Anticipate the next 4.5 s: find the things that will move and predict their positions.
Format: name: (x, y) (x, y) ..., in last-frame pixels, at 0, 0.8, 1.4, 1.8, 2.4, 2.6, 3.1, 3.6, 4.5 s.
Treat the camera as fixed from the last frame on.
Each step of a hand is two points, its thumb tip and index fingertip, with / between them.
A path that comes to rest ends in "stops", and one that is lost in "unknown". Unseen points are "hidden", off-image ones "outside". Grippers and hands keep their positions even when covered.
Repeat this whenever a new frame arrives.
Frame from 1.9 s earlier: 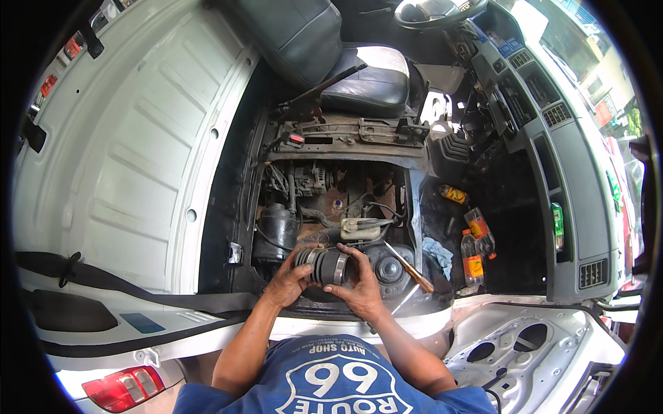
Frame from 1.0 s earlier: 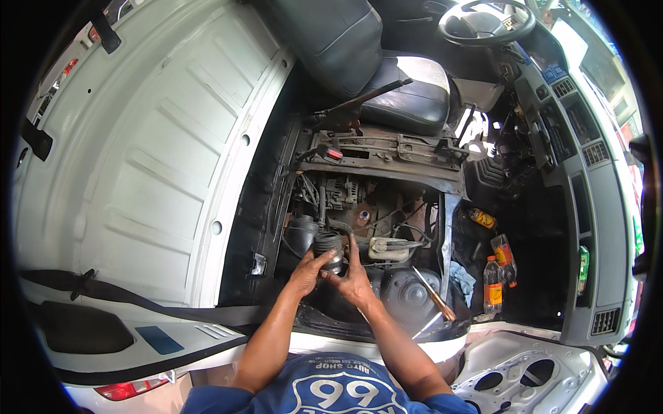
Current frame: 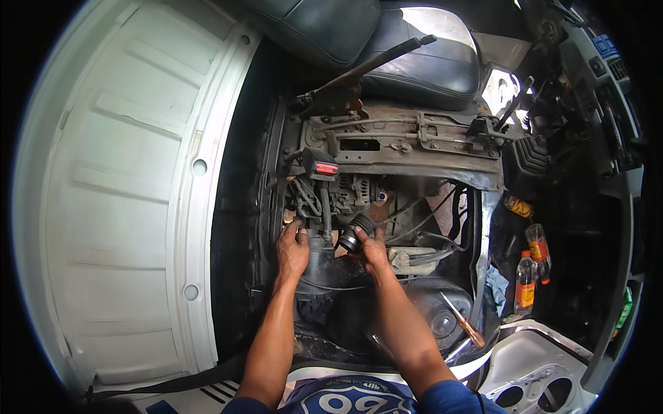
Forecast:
black ribbed rubber intake hose with metal clamps: (356, 233) (344, 223) (325, 229) (321, 230) (316, 227) (314, 228) (317, 228) hidden hidden
left hand: (309, 231)/(303, 221) (307, 220)/(304, 219) (314, 217)/(305, 214) (314, 220)/(297, 213) (311, 213)/(291, 209) (308, 209)/(289, 204) (312, 220)/(284, 210) (303, 208)/(285, 205) (301, 208)/(289, 210)
right hand: (356, 229)/(373, 225) (334, 226)/(351, 217) (322, 229)/(326, 227) (315, 232)/(318, 228) (317, 228)/(314, 220) (321, 222)/(317, 220) (319, 223)/(317, 215) (325, 238)/(325, 223) (317, 225)/(318, 215)

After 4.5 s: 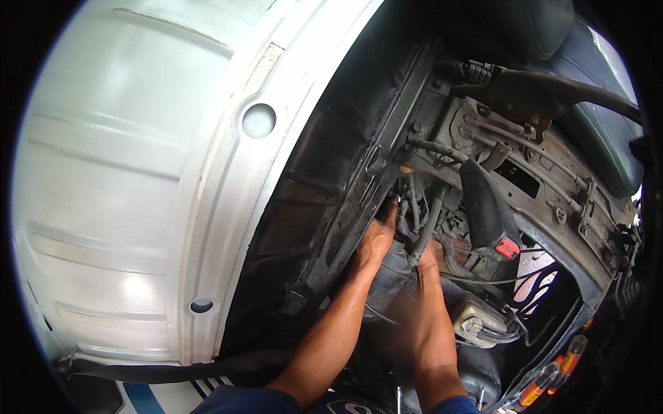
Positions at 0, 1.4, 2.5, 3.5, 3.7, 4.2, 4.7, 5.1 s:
black ribbed rubber intake hose with metal clamps: hidden hidden (384, 230) (381, 224) (379, 224) (373, 220) stops
left hand: (394, 204)/(376, 195) (394, 213)/(374, 195) (382, 218)/(369, 206) (376, 206)/(361, 199) (378, 204)/(358, 200) (359, 214)/(348, 216) (352, 221)/(351, 221) (357, 214)/(353, 212)
right hand: (401, 226)/(405, 212) (403, 215)/(401, 209) (392, 228)/(391, 233) (389, 228)/(383, 223) (384, 229)/(379, 223) (376, 233)/(377, 228) stops

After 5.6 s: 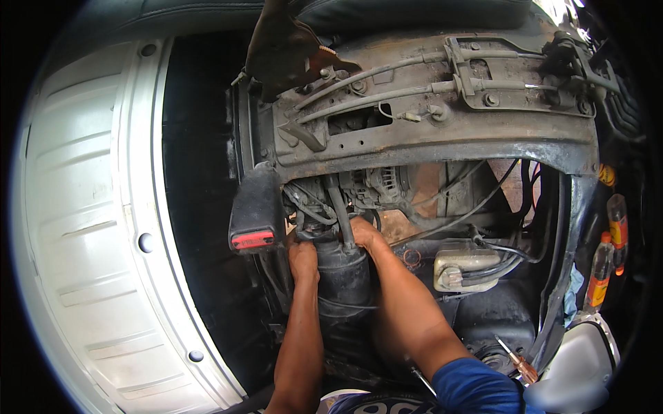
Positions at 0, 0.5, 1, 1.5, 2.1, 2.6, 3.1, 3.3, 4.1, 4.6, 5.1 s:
left hand: (306, 234)/(303, 225) (309, 228)/(302, 224) (308, 233)/(305, 230) (300, 229)/(301, 226) (307, 228)/(308, 232) (323, 240)/(306, 239) (296, 221)/(301, 224) (297, 217)/(303, 225) (321, 240)/(311, 229) (306, 236)/(305, 231) (306, 235)/(314, 233)
right hand: (333, 234)/(339, 235) (333, 235)/(335, 233) (332, 231)/(336, 212) (331, 227)/(331, 213) (333, 223)/(334, 220) (338, 222)/(342, 229) (330, 221)/(332, 230) (329, 221)/(332, 229) (335, 225)/(339, 236) (335, 236)/(331, 235) (342, 229)/(343, 234)

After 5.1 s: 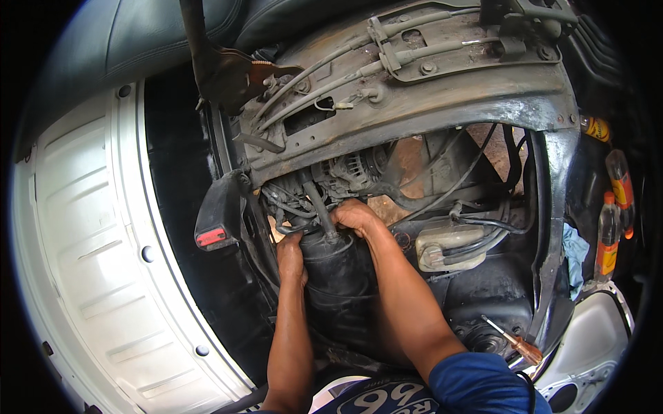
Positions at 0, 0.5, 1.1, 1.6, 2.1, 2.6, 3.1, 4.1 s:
left hand: (296, 230)/(304, 228) (298, 229)/(300, 226) (299, 227)/(280, 214) (301, 216)/(287, 214) (300, 217)/(281, 211) (298, 209)/(294, 206) (292, 221)/(301, 225) (297, 219)/(301, 225)
right hand: (329, 220)/(332, 225) (325, 219)/(327, 221) (323, 218)/(324, 218) (328, 216)/(329, 216) (329, 217)/(333, 219) (331, 206)/(332, 214) (322, 216)/(326, 225) (324, 222)/(332, 233)

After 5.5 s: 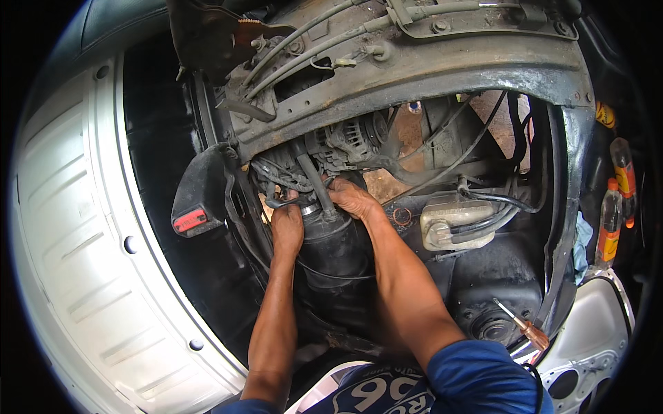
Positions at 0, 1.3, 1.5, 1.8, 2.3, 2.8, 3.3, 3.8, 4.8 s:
black ribbed rubber intake hose with metal clamps: (306, 203) (315, 197) (313, 193) (308, 191) (315, 187) (316, 185) (321, 181) (321, 180) (332, 173)
screwdriver with amber handle: (522, 324) (522, 324) (522, 324) (522, 324) (522, 324) (534, 298) (494, 312) (296, 239) (364, 322)
left hand: (292, 191)/(296, 202) (305, 201)/(298, 195) (300, 198)/(296, 190) (315, 200)/(300, 192) (318, 196)/(303, 188) (324, 191)/(303, 182) (320, 188)/(306, 182) (323, 189)/(309, 183) (340, 181)/(313, 177)
right hand: (319, 193)/(313, 191) (331, 198)/(329, 200) (344, 188)/(343, 195) (355, 213)/(358, 203) (459, 304)/(467, 276) (534, 332)/(550, 316) (529, 352)/(548, 333) (312, 241)/(302, 228) (393, 332)/(377, 308)

